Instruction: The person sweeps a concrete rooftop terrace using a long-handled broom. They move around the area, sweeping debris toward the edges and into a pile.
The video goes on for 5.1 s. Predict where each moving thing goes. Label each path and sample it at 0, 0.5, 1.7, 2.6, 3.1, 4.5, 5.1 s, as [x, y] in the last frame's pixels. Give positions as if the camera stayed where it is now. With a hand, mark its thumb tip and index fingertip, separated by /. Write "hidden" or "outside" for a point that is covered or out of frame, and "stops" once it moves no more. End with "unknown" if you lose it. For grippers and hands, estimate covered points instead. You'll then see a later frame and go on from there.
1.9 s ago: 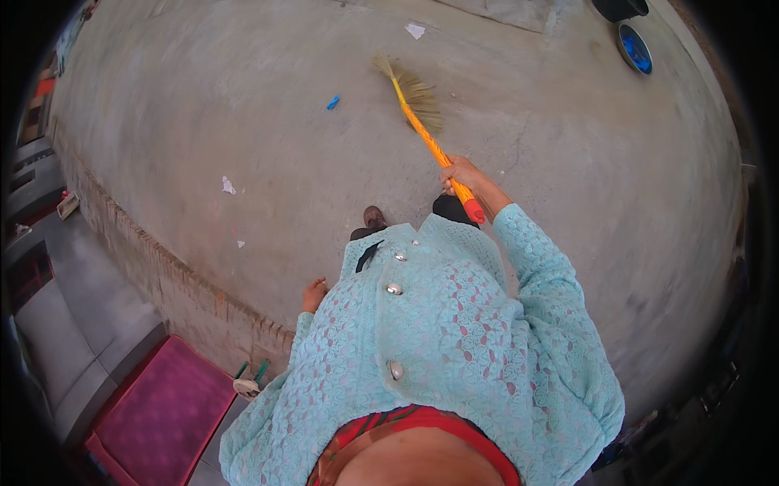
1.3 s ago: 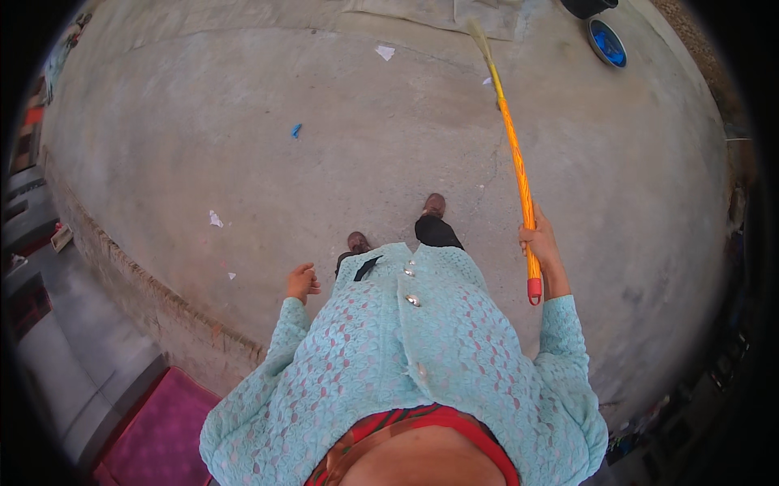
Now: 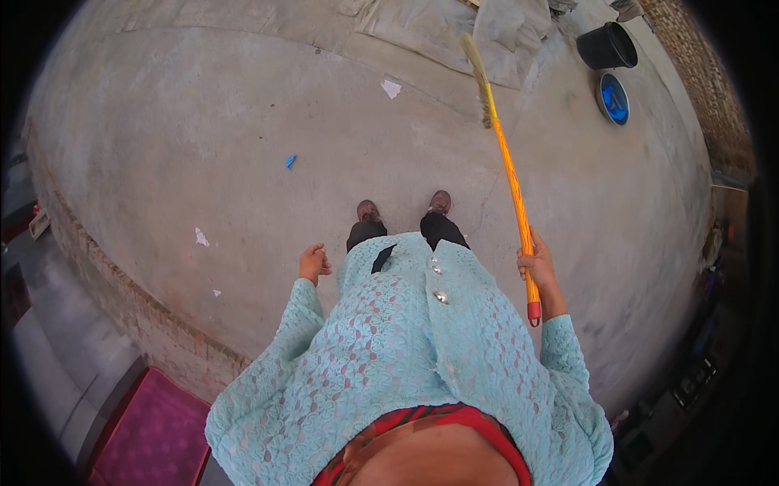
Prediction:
straw broom with orange handle: [508, 164] [526, 148] [398, 108] [406, 103] [368, 59] [348, 8] outside
triangular white paper scrap: [462, 145] [546, 145] [345, 85] [190, 154] stops
left hand: [322, 252]/[324, 247] [345, 272]/[343, 267] [354, 270]/[352, 266] [351, 259]/[349, 254] [343, 259]/[343, 255] [327, 217]/[325, 217] [340, 210]/[341, 211]
right hand: [523, 259]/[530, 226] [530, 175]/[531, 173] [423, 117]/[422, 114] [419, 102]/[420, 102] [438, 64]/[429, 63] [357, 9]/[358, 10] outside

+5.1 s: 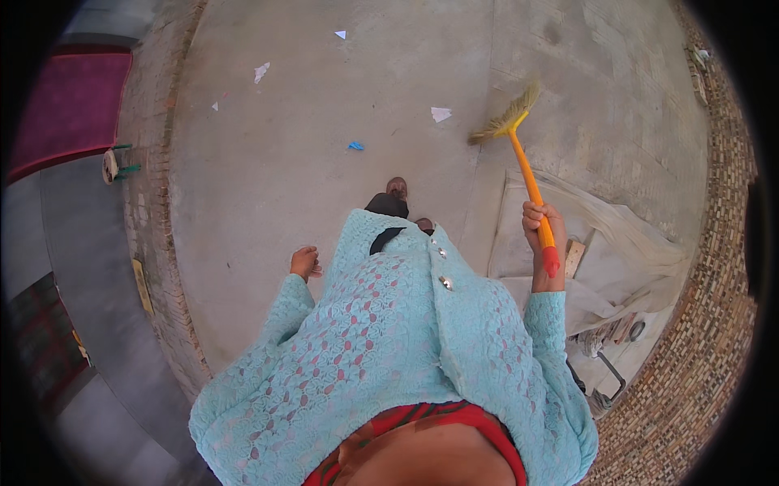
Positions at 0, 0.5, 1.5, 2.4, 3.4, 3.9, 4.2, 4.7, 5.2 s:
straw broom with orange handle: [527, 170] [544, 168] [512, 90] [399, 167] [381, 163] [423, 178] [442, 104] [473, 132] [433, 56]
wide white paper scrap: [441, 114] [441, 114] [441, 114] [441, 114] [441, 114] [441, 114] [441, 114] [441, 114] [418, 33]
left hand: [317, 252]/[318, 248] [345, 197]/[345, 193] [372, 266]/[370, 262] [404, 301]/[404, 298] [415, 305]/[415, 302] [408, 304]/[408, 301] [409, 293]/[407, 290] [408, 285]/[406, 281] [427, 300]/[425, 298]
right hand: [539, 206]/[535, 199] [563, 178]/[556, 173] [528, 96]/[518, 95] [421, 168]/[421, 169] [433, 164]/[416, 164] [453, 182]/[444, 178] [473, 115]/[463, 104] [520, 135]/[504, 124] [461, 72]/[453, 58]

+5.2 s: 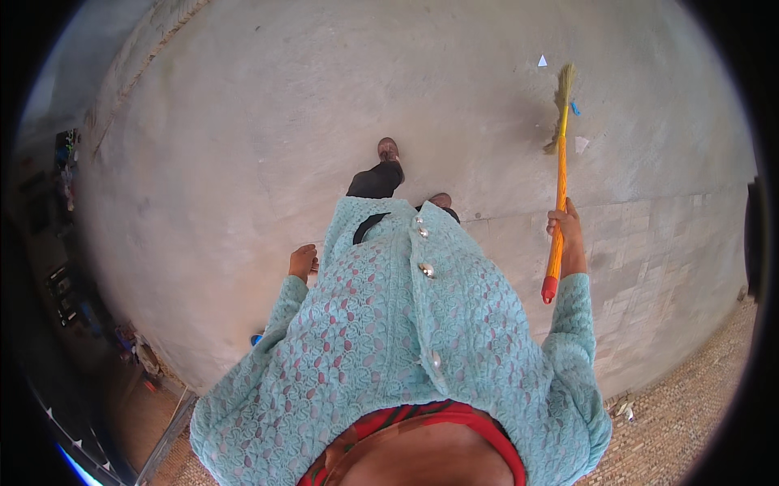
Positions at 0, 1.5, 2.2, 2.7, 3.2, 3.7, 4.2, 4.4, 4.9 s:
straw broom with orange handle: [562, 177] [523, 128] [400, 75] [520, 109] [592, 117] [460, 61] [549, 117] [578, 123] [535, 99]
wide white paper scrap: [581, 143] hidden hidden hidden hidden [672, 254] stops
left hand: [314, 249]/[315, 244] [337, 214]/[338, 206] [339, 242]/[339, 235] [335, 239]/[335, 233] [340, 234]/[339, 226] [328, 242]/[328, 234] [326, 252]/[326, 246] [322, 252]/[325, 246] [335, 209]/[337, 201]
right hand: [552, 213]/[564, 196] [545, 138]/[539, 138] [428, 76]/[421, 77] [556, 119]/[545, 118] [595, 146]/[594, 133] [480, 79]/[472, 72] [572, 131]/[562, 129] [591, 123]/[580, 120] [572, 146]/[557, 116]

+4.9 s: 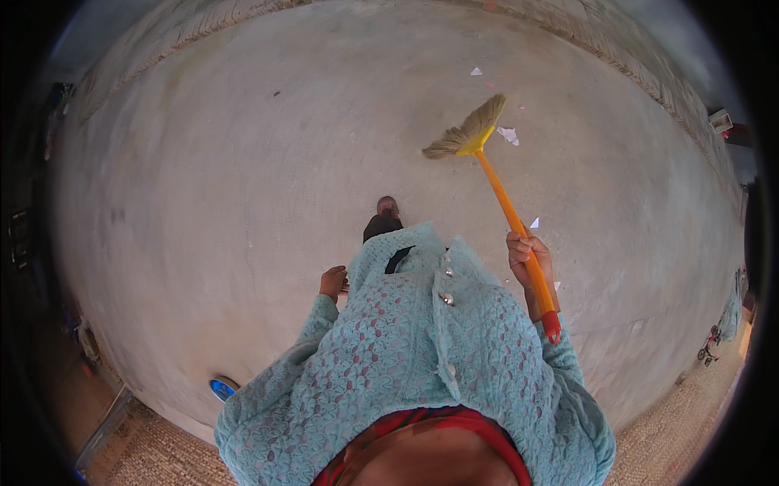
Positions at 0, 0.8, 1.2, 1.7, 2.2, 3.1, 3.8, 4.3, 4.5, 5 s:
straw broom with orange handle: [509, 210] [527, 223] [538, 212] [436, 127] [542, 188] [445, 158] [512, 195] [518, 200] [456, 184] [488, 189]
long crumpled white paper scrap: [509, 135] [509, 135] [565, 167] [592, 190] stops
left hand: [344, 270]/[345, 265] [326, 277]/[328, 271] [325, 271]/[326, 266] [314, 319]/[311, 315] [301, 287]/[303, 281] [315, 294]/[317, 289] [300, 265]/[301, 255] [305, 264]/[307, 256] [300, 275]/[302, 267] [294, 279]/[297, 273]
right hand: [526, 238]/[521, 221] [540, 236]/[535, 234] [541, 228]/[540, 221] [452, 140]/[443, 137] [551, 204]/[546, 200] [467, 188]/[462, 175] [523, 213]/[521, 212] [527, 249]/[524, 220] [481, 230]/[467, 202] [496, 220]/[494, 204]

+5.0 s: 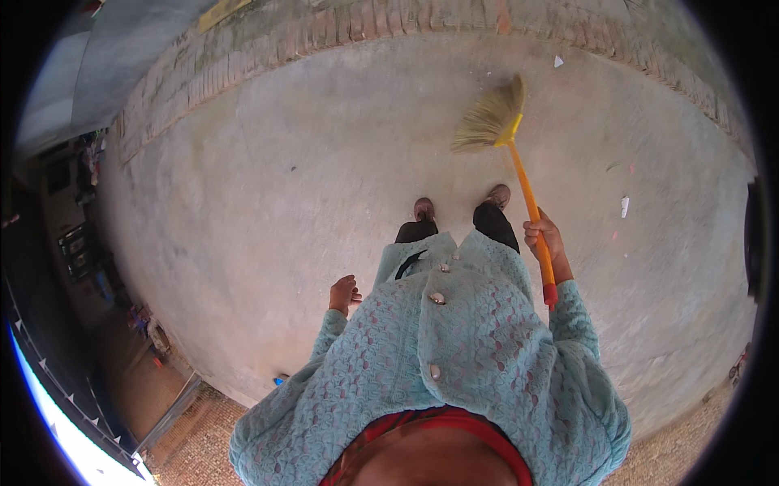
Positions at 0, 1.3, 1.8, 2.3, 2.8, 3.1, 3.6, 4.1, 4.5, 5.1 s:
straw broom with orange handle: [527, 191] [605, 153] [605, 154] [522, 84] [650, 112] [691, 144] [656, 114] [709, 154] [688, 110] [717, 126]
left hand: [354, 283]/[356, 275] [360, 262]/[361, 252] [377, 238]/[379, 234] [407, 182]/[407, 180] [425, 107]/[425, 107] [455, 125]/[454, 124] [498, 74]/[491, 74] [476, 97]/[469, 97] [558, 40]/[555, 41] [591, 24]/[585, 25]
right hand: [534, 224]/[534, 205] [612, 174]/[607, 169] [613, 202]/[609, 174] [531, 94]/[531, 95] [662, 131]/[658, 128] [692, 156]/[690, 154] [664, 137]/[658, 130] [709, 170]/[703, 162] [697, 126]/[692, 123] [722, 139]/[715, 136]

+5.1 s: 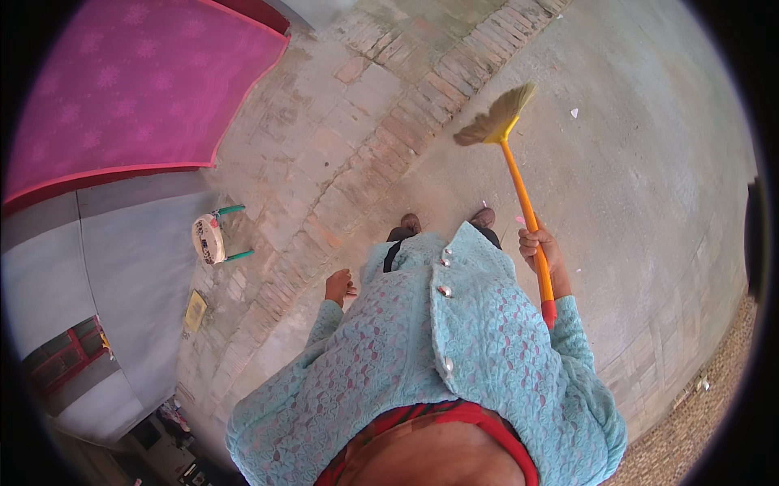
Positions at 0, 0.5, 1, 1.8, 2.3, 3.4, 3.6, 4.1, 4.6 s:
straw broom with orange handle: [525, 200] [575, 170] [583, 176] [605, 102] [633, 90] [692, 146] [700, 186] [584, 264] [664, 163]
left hand: [349, 274]/[350, 268] [360, 265]/[360, 257] [376, 248]/[376, 242] [417, 142]/[418, 140] [419, 135]/[418, 134] [478, 49]/[475, 52] [506, 34]/[503, 40] [547, 17]/[543, 23] [554, 3]/[550, 7]
right hand: [531, 233]/[530, 209] [574, 193]/[575, 180] [593, 206]/[586, 187] [620, 134]/[612, 124] [638, 105]/[635, 103] [688, 174]/[687, 173] [690, 205]/[688, 205] [586, 257]/[582, 262] [657, 161]/[653, 164]

